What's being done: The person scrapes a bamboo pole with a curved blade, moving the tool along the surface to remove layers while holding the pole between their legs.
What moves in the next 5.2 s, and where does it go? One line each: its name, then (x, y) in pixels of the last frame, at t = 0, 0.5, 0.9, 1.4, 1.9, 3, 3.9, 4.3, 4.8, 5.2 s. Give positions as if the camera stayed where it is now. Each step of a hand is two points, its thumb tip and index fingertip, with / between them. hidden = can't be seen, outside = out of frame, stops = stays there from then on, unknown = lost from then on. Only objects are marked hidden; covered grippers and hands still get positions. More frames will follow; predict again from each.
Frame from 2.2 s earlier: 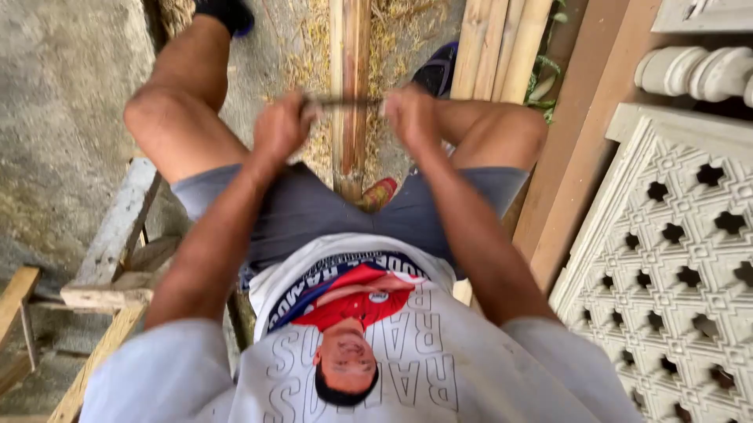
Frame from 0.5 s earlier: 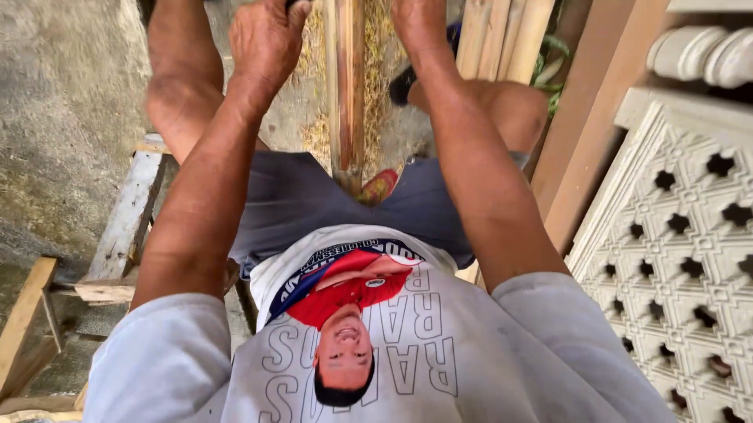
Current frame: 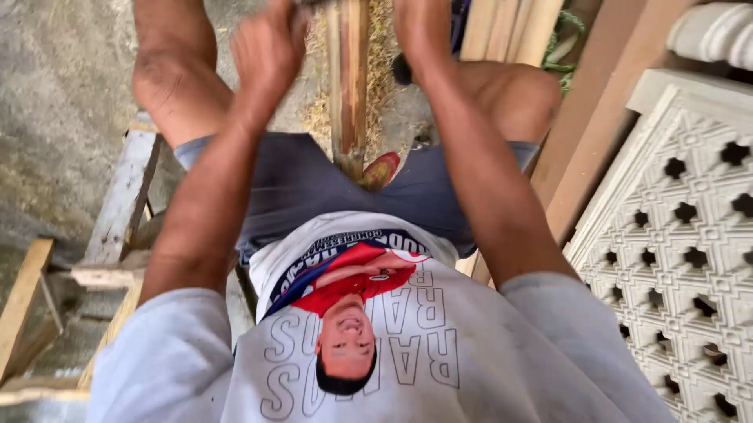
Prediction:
dark curved metal blade: (329, 1) (354, 108) (348, 26) outside outside (332, 7) (333, 88) outside outside outside
left hand: (307, 31)/(292, 32) (323, 107)/(310, 109) (318, 49)/(301, 57) outside outside/(284, 3) (297, 28)/(286, 23) (309, 91)/(297, 87) outside outside outside
right hand: (402, 7)/(404, 22) (396, 95)/(393, 95) (399, 33)/(395, 45) outside outside (390, 4)/(393, 17) (385, 78)/(384, 86) outside outside outside

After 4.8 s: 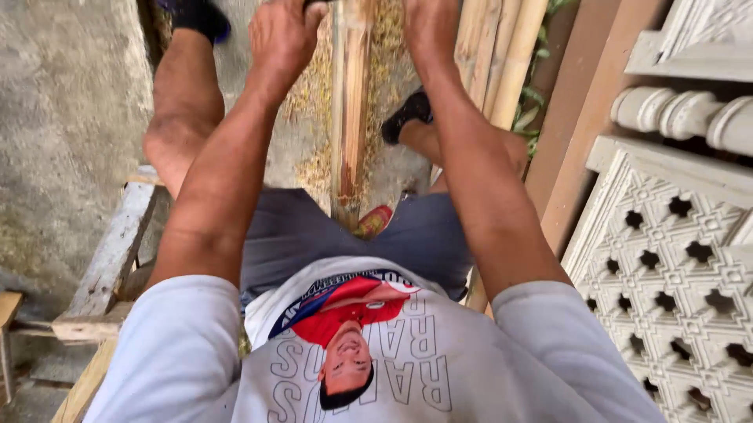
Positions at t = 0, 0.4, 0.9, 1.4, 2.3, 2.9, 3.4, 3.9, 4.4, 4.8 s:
dark curved metal blade: (344, 14) (339, 8) (335, 23) (332, 27) (355, 12) (355, 42) (355, 14) (350, 51) (349, 24) (346, 30)
left hand: (323, 13)/(308, 17) (314, 22)/(292, 43) (309, 36)/(291, 52) (302, 43)/(299, 57) (323, 39)/(310, 51) (327, 60)/(311, 67) (327, 43)/(309, 51) (321, 68)/(307, 76) (321, 54)/(303, 58) (316, 44)/(301, 58)
right hand: (412, 6)/(412, 11) (390, 18)/(391, 15) (384, 23)/(386, 25) (384, 18)/(386, 29) (397, 18)/(395, 17) (392, 43)/(390, 41) (404, 33)/(393, 45) (395, 57)/(392, 69) (396, 28)/(389, 39) (394, 24)/(388, 25)

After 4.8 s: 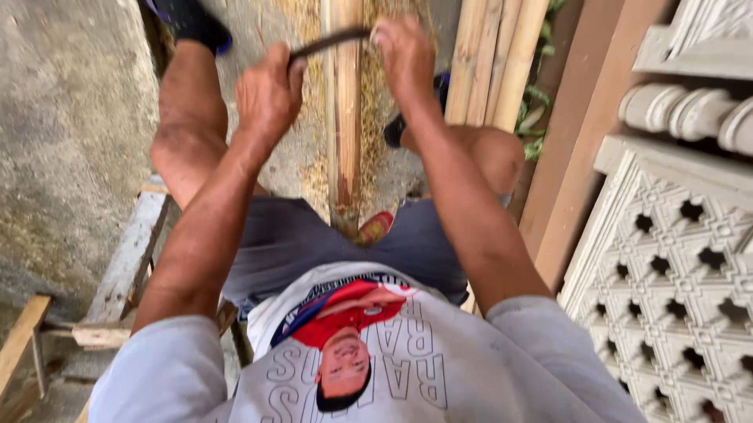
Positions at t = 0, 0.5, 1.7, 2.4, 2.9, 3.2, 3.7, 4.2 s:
dark curved metal blade: (333, 39) (334, 36) (339, 37) (338, 135) (347, 110) (339, 37) (341, 59) (340, 67)
left hand: (302, 55)/(288, 70) (301, 55)/(288, 71) (312, 65)/(294, 77) (311, 131)/(295, 133) (320, 109)/(304, 118) (312, 59)/(293, 70) (316, 75)/(300, 81) (314, 88)/(301, 94)
right hand: (383, 30)/(377, 31) (380, 36)/(378, 40) (392, 47)/(390, 50) (383, 121)/(381, 127) (385, 96)/(383, 92) (393, 49)/(387, 51) (389, 64)/(388, 61) (393, 75)/(391, 77)

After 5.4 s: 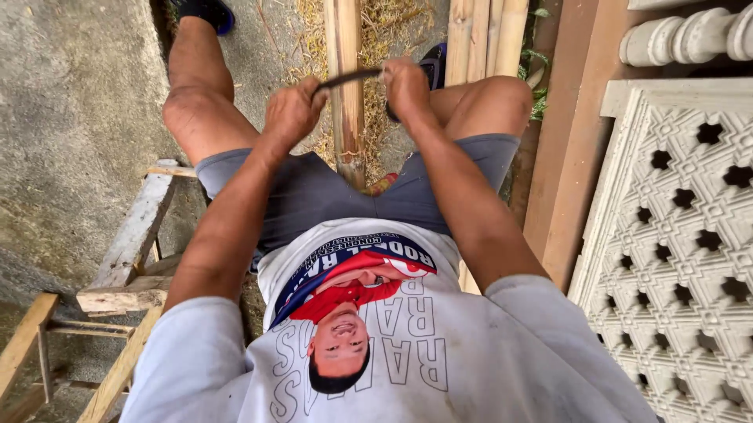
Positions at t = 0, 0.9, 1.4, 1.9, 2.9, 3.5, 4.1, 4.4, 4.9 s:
dark curved metal blade: (349, 76) (344, 73) (351, 90) (348, 97) (341, 80) (335, 94) (333, 116) (339, 97) (341, 78)
left hand: (326, 91)/(316, 99) (322, 89)/(309, 93) (327, 107)/(316, 112) (327, 115)/(313, 117) (314, 96)/(304, 101) (312, 109)/(301, 114) (311, 130)/(305, 132) (311, 110)/(305, 113) (314, 92)/(303, 100)
right hand: (387, 76)/(381, 74) (388, 65)/(382, 73) (389, 87)/(382, 91) (387, 100)/(381, 110) (382, 99)/(381, 99) (379, 104)/(381, 115) (375, 125)/(376, 132) (382, 107)/(382, 115) (386, 84)/(389, 98)

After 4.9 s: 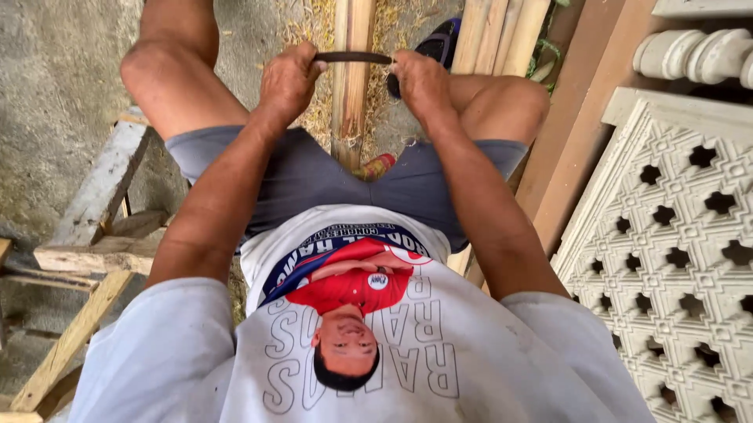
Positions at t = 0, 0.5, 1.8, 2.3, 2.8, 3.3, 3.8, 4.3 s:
dark curved metal blade: (353, 56) (360, 57) (345, 114) outside outside outside outside outside
left hand: (322, 70)/(310, 77) (328, 71)/(319, 85) (321, 118)/(309, 115) outside outside outside outside outside
right hand: (400, 69)/(402, 84) (403, 68)/(401, 81) (386, 115)/(387, 120) outside outside outside outside outside

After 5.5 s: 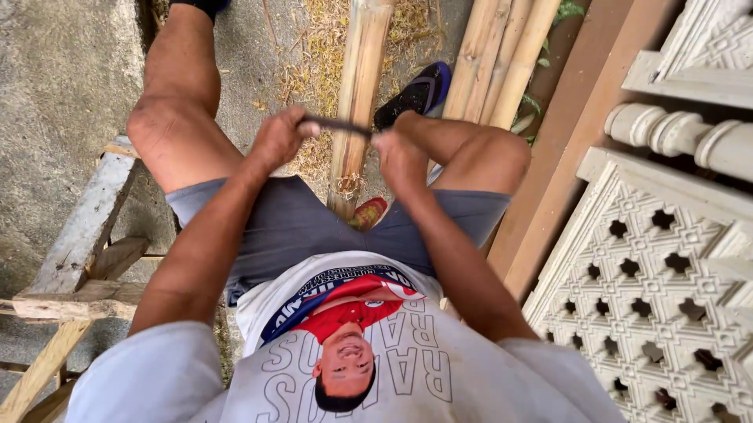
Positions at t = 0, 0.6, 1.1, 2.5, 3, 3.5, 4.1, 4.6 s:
dark curved metal blade: (339, 125) (344, 3) (341, 47) (347, 53) (354, 14) (339, 126) outside outside
left hand: (319, 124)/(307, 126) (315, 18)/(313, 18) (318, 49)/(310, 55) (322, 64)/(314, 72) (328, 28)/(318, 31) (320, 129)/(302, 131) (316, 2)/(316, 2) (319, 3)/(312, 11)
right hand: (377, 138)/(376, 137) (388, 16)/(398, 25) (386, 51)/(393, 58) (391, 63)/(397, 70) (395, 28)/(401, 36) (373, 136)/(380, 139) outside outside/(397, 5)

